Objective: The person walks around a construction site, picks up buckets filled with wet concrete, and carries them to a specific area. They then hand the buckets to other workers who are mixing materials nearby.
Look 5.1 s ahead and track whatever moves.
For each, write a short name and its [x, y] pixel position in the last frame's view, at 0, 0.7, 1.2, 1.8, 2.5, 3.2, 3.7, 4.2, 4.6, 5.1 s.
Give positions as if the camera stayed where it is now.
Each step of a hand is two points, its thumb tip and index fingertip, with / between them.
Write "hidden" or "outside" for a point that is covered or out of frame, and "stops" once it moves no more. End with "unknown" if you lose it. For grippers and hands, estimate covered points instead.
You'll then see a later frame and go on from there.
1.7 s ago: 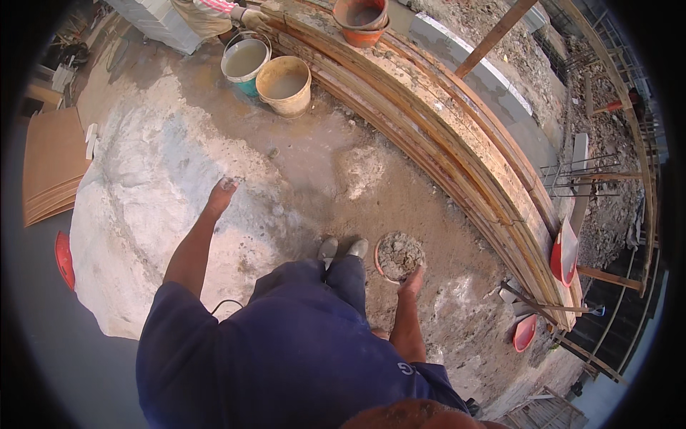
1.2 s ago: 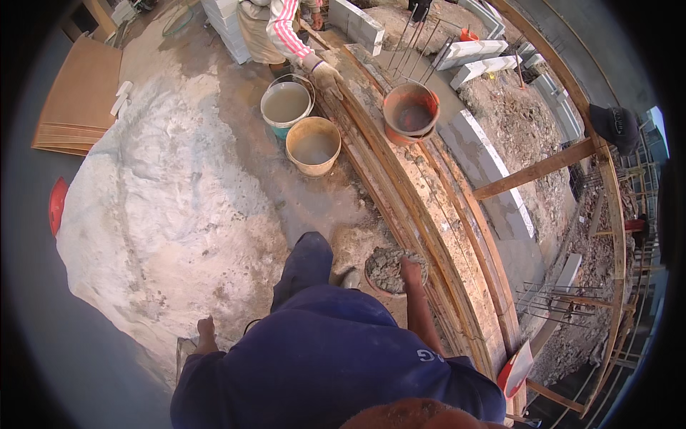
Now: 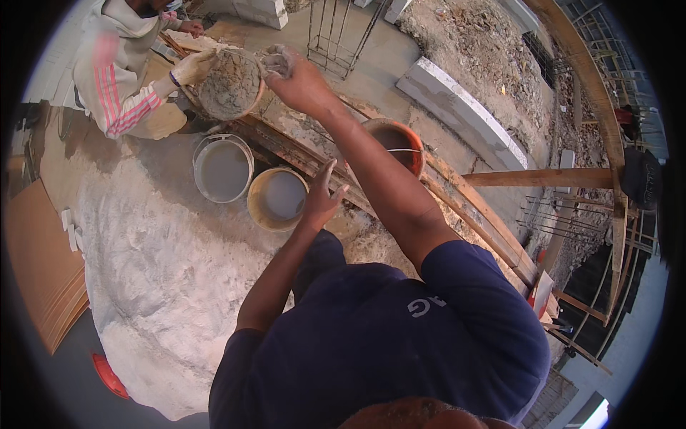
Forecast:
mortar-stained orange bucket: [230, 84] [383, 176] stops
orange bucket with bright rim: [388, 150] [309, 159] [318, 245] [420, 265] [440, 354] [408, 389] [379, 379] [371, 365] stops
orange bucket with wire handle: hidden [379, 157] [445, 269] [369, 397] [342, 400] [359, 414] [368, 388] [368, 386] [374, 390] [374, 390]
left hand: [343, 182]/[333, 162] [299, 167]/[300, 167] [311, 232]/[311, 230] [439, 268]/[433, 268] [454, 362]/[451, 360] [414, 393]/[412, 391] [378, 377]/[376, 377] [363, 363]/[362, 356] [357, 394]/[362, 388] [361, 389]/[365, 381]
right hand: [271, 76]/[279, 52] [406, 161]/[423, 154] [462, 293]/[458, 290] [378, 403]/[374, 398] [336, 412]/[336, 410] [355, 422]/[355, 419] [364, 395]/[362, 394] [366, 397]/[362, 397] [382, 382]/[383, 380] [398, 386]/[393, 385]

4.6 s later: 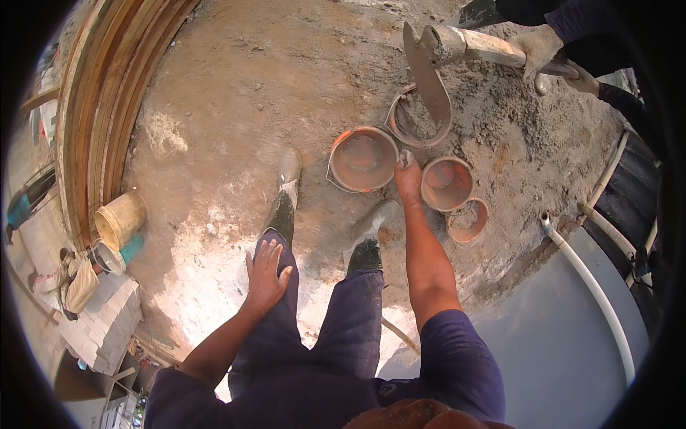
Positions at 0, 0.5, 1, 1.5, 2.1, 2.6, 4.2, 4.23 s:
mortar-stained orange bucket: [46, 203] [46, 203] [46, 203] [46, 203] [46, 203] [46, 203] [54, 199] [63, 207]
mortar-coated brownish bucket: [419, 116] [421, 118] [430, 254] [260, 243] [112, 220] [57, 244] [46, 272] [46, 272]
left hand: [290, 269]/[280, 246] [286, 249]/[275, 227] [193, 231]/[186, 215] [196, 346]/[200, 348] [184, 332]/[189, 331] [152, 327]/[157, 325] [109, 285]/[112, 285] [108, 283]/[111, 282]
right hand: [401, 160]/[408, 151] [446, 123]/[442, 133] [474, 258]/[466, 257] [374, 245]/[369, 249] [107, 192]/[119, 196] [41, 251]/[43, 250] [49, 207]/[54, 207] [55, 208]/[60, 208]

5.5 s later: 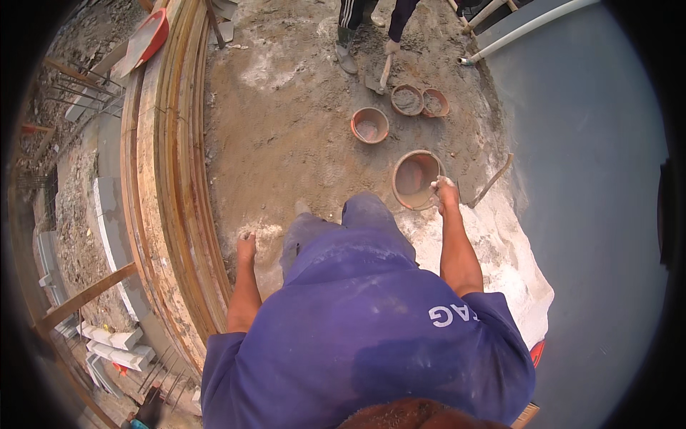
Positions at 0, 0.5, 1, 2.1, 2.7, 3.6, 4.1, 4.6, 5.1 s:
mortar-stained orange bucket: [418, 179] [384, 99] [365, 86] [359, 92] stops
orange bucket with wire handle: [406, 100] [406, 100] [406, 100] [427, 133] [351, 206] [202, 346] [215, 399] stops
left hand: [253, 233]/[252, 234] [297, 214]/[291, 218] [364, 251]/[361, 260] [384, 301]/[384, 309] [332, 363]/[334, 363] [356, 329]/[358, 326] [324, 374]/[327, 370] [264, 398]/[266, 394] [169, 428]/outside
right hand: [438, 179]/[436, 177] [397, 96]/[397, 92] [378, 83]/[380, 83] [437, 108]/[436, 115] [323, 159]/[329, 161] [186, 368]/[187, 366] [202, 414]/[204, 412] [205, 372]/[206, 368] [221, 260]/[229, 249]

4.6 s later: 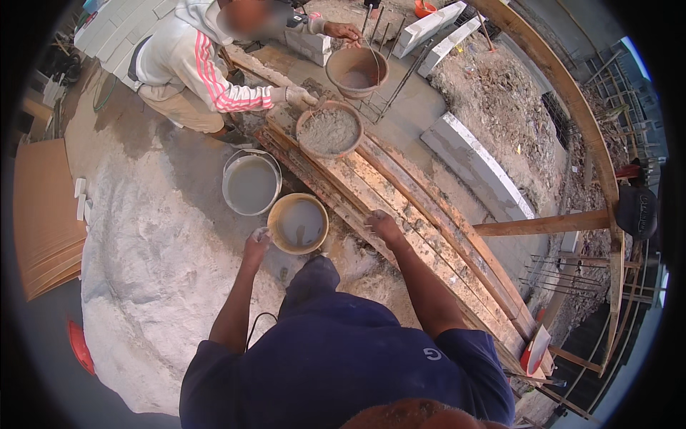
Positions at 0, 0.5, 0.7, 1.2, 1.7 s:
mortar-coated brownish bucket: [357, 72] [380, 92] [384, 110] [423, 280] outside
left hand: [273, 235]/[272, 231] [398, 60]/[383, 58] [420, 89]/[416, 94] [438, 315]/[435, 311] outside
right hand: [371, 221]/[370, 221] [412, 368]/[408, 368] [375, 374]/[371, 374] [403, 389]/[401, 382] outside

